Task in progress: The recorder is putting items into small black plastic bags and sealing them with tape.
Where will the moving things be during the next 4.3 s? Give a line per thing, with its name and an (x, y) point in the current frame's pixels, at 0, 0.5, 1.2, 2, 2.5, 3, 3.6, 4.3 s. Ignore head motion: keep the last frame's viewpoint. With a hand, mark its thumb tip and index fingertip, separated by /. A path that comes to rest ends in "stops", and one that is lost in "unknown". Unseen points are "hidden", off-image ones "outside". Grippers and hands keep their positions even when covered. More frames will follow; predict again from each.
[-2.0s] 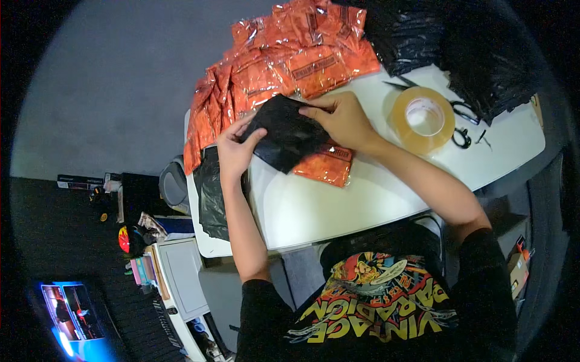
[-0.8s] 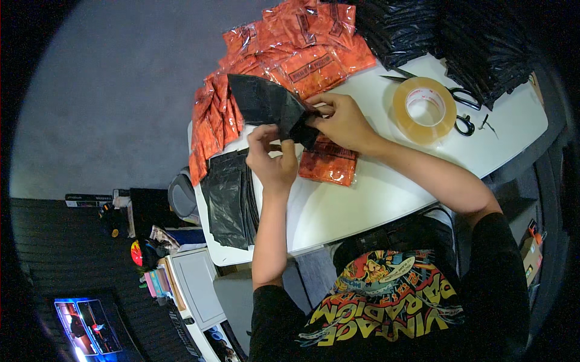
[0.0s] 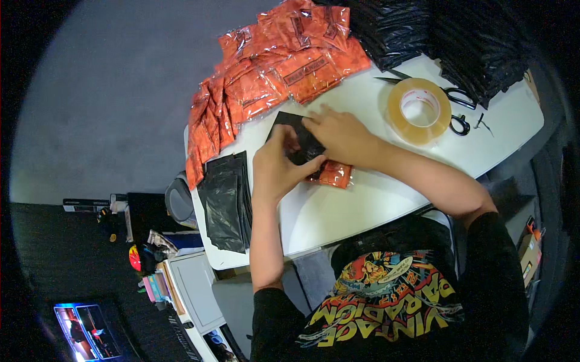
small black plastic bag: (297, 138) (271, 124) (283, 123) (287, 122) (291, 129) (287, 129) (292, 124) (274, 130)
orange item in clear wrapper: (332, 170) (318, 161) (334, 180) (328, 179) (326, 153) (315, 137) (318, 127) (314, 127)
left hand: (317, 155)/(289, 142) (265, 137)/(255, 133) (303, 150)/(288, 142) (301, 148)/(295, 146) (303, 142)/(300, 137) (307, 142)/(303, 138) (304, 137)/(303, 131) (306, 136)/(304, 127)
right hand: (325, 149)/(307, 120) (318, 159)/(321, 117) (364, 210)/(329, 165) (354, 171)/(349, 164) (346, 153)/(337, 141) (339, 138)/(331, 121) (338, 129)/(342, 119) (339, 139)/(335, 116)

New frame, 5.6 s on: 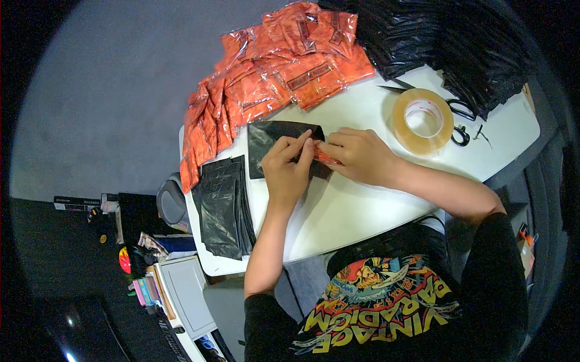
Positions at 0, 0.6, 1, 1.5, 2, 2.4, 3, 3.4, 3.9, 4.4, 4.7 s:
small black plastic bag: (279, 140) (300, 150) (295, 146) (307, 159) (316, 163) (306, 154) (314, 154) (308, 142) (310, 143) (329, 171) (331, 171)
left hand: (310, 141)/(308, 131) (310, 144)/(309, 132) (315, 146)/(315, 134) (333, 160)/(334, 145) (319, 152)/(318, 127) (329, 153)/(316, 122) (304, 128)/(293, 128) (295, 121)/(284, 116) (301, 175)/(309, 160) (314, 205)/(316, 192) (317, 189)/(312, 176)
right hand: (330, 160)/(328, 151) (334, 161)/(334, 148) (337, 161)/(327, 160) (344, 167)/(350, 167) (347, 167)/(352, 167) (350, 166)/(348, 155) (334, 124)/(340, 114) (322, 120)/(324, 125) (359, 140)/(339, 136) (361, 189)/(359, 185) (359, 177)/(363, 169)

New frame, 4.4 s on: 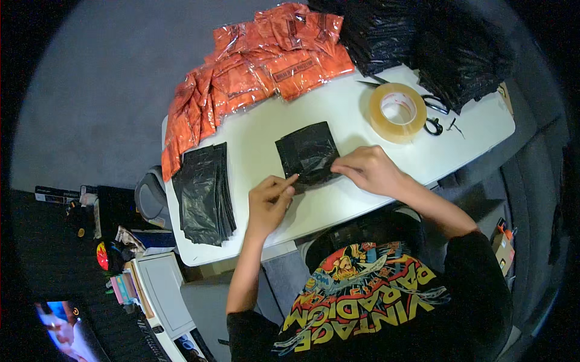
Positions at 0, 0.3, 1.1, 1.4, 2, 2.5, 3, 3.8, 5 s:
small black plastic bag: (308, 156) (310, 155) (311, 150) (314, 140) (310, 159) stops
roll of clear packing tape: (397, 112) (397, 112) (340, 116) (305, 146) (299, 149) (305, 153) (302, 146) (298, 134) (300, 136)
black scissors: (421, 102) (421, 102) (421, 102) (421, 102) (421, 102) (421, 102) (421, 102) (421, 102) (395, 105)
left hand: (293, 190)/(295, 178) (296, 176)/(291, 163) (293, 166)/(292, 156) (285, 162)/(286, 153) (285, 162)/(282, 163) (297, 156)/(286, 148) (310, 143)/(283, 106) (300, 114)/(278, 88) (307, 124)/(276, 75)
right hand: (338, 174)/(336, 171) (337, 162)/(340, 155) (352, 152)/(353, 134) (312, 170)/(313, 158) (305, 179)/(310, 161) (309, 151)/(311, 127) (313, 149)/(317, 143) (338, 84)/(337, 57) (428, 150)/(426, 109)

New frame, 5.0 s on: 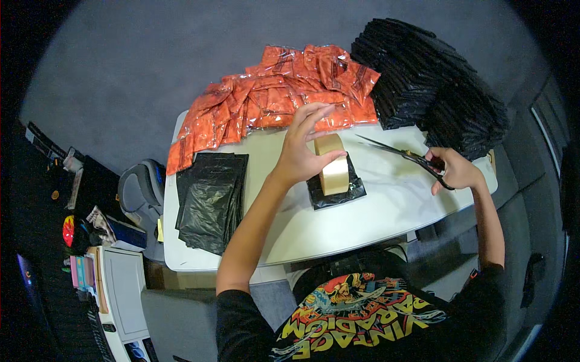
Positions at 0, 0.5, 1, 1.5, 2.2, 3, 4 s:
roll of clear packing tape: (333, 165) (333, 165) (333, 165) (333, 166) (336, 168) (351, 175) (353, 181)
black scissors: (411, 157) (394, 141) (383, 136) (388, 131) (422, 153) stops
strip of clear tape: hidden hidden hidden (322, 112) (327, 113) (358, 129) (356, 129)
right hand: (429, 197)/(430, 164) (417, 177)/(417, 146) (408, 171)/(416, 140) (408, 174)/(419, 141) (433, 176)/(437, 159) (356, 187)/(363, 163) (371, 175)/(359, 168)

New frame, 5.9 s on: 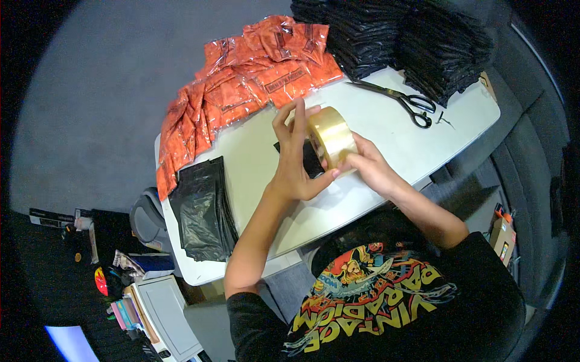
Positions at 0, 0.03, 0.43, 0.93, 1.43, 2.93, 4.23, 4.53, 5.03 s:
roll of clear packing tape: (331, 140) (330, 141) (337, 140) (345, 145) (343, 144) (340, 144) (340, 140) (339, 139) (326, 141)
strip of clear tape: (304, 98) (304, 98) (313, 101) (328, 108) (323, 104) (320, 102) (319, 100) (317, 99) (305, 97)
left hand: (338, 169)/(299, 99) (338, 169)/(298, 99) (353, 173)/(305, 103) (364, 179)/(324, 112) (355, 174)/(324, 111) (354, 173)/(317, 107) (356, 174)/(317, 105) (352, 172)/(315, 104) (334, 158)/(300, 99)
right hand: (339, 160)/(322, 139) (339, 159)/(322, 138) (344, 150)/(327, 141) (353, 155)/(336, 147) (355, 158)/(335, 146) (345, 153)/(331, 143) (351, 152)/(331, 143) (351, 151)/(330, 136) (334, 150)/(320, 140)

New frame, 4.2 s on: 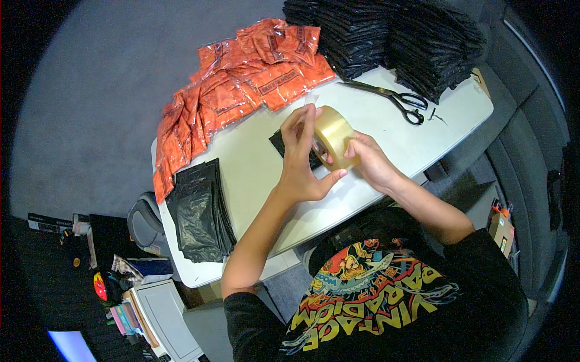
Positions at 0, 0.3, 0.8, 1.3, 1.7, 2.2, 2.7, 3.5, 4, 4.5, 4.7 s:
roll of clear packing tape: (333, 138) (331, 138) (319, 140) (325, 139) (325, 133) (311, 125) (317, 126) (322, 121) stops
strip of clear tape: (311, 100) (308, 99) (297, 97) (305, 95) (305, 89) (282, 80) (276, 82) (287, 81) (280, 83) stops
left hand: (349, 171)/(309, 104) (345, 169)/(306, 103) (326, 156)/(292, 99) (331, 157)/(304, 99) (327, 145)/(304, 92) (301, 117)/(284, 78) (301, 121)/(276, 80) (313, 119)/(285, 80) (307, 115)/(278, 82) unknown
right hand: (344, 150)/(324, 141) (344, 149)/(323, 135) (326, 148)/(313, 139) (333, 153)/(316, 135) (331, 145)/(315, 133) (322, 121)/(311, 128) (334, 132)/(332, 107) (339, 137)/(337, 129) (335, 132)/(327, 126) (336, 133)/(337, 126) (340, 132)/(339, 125)

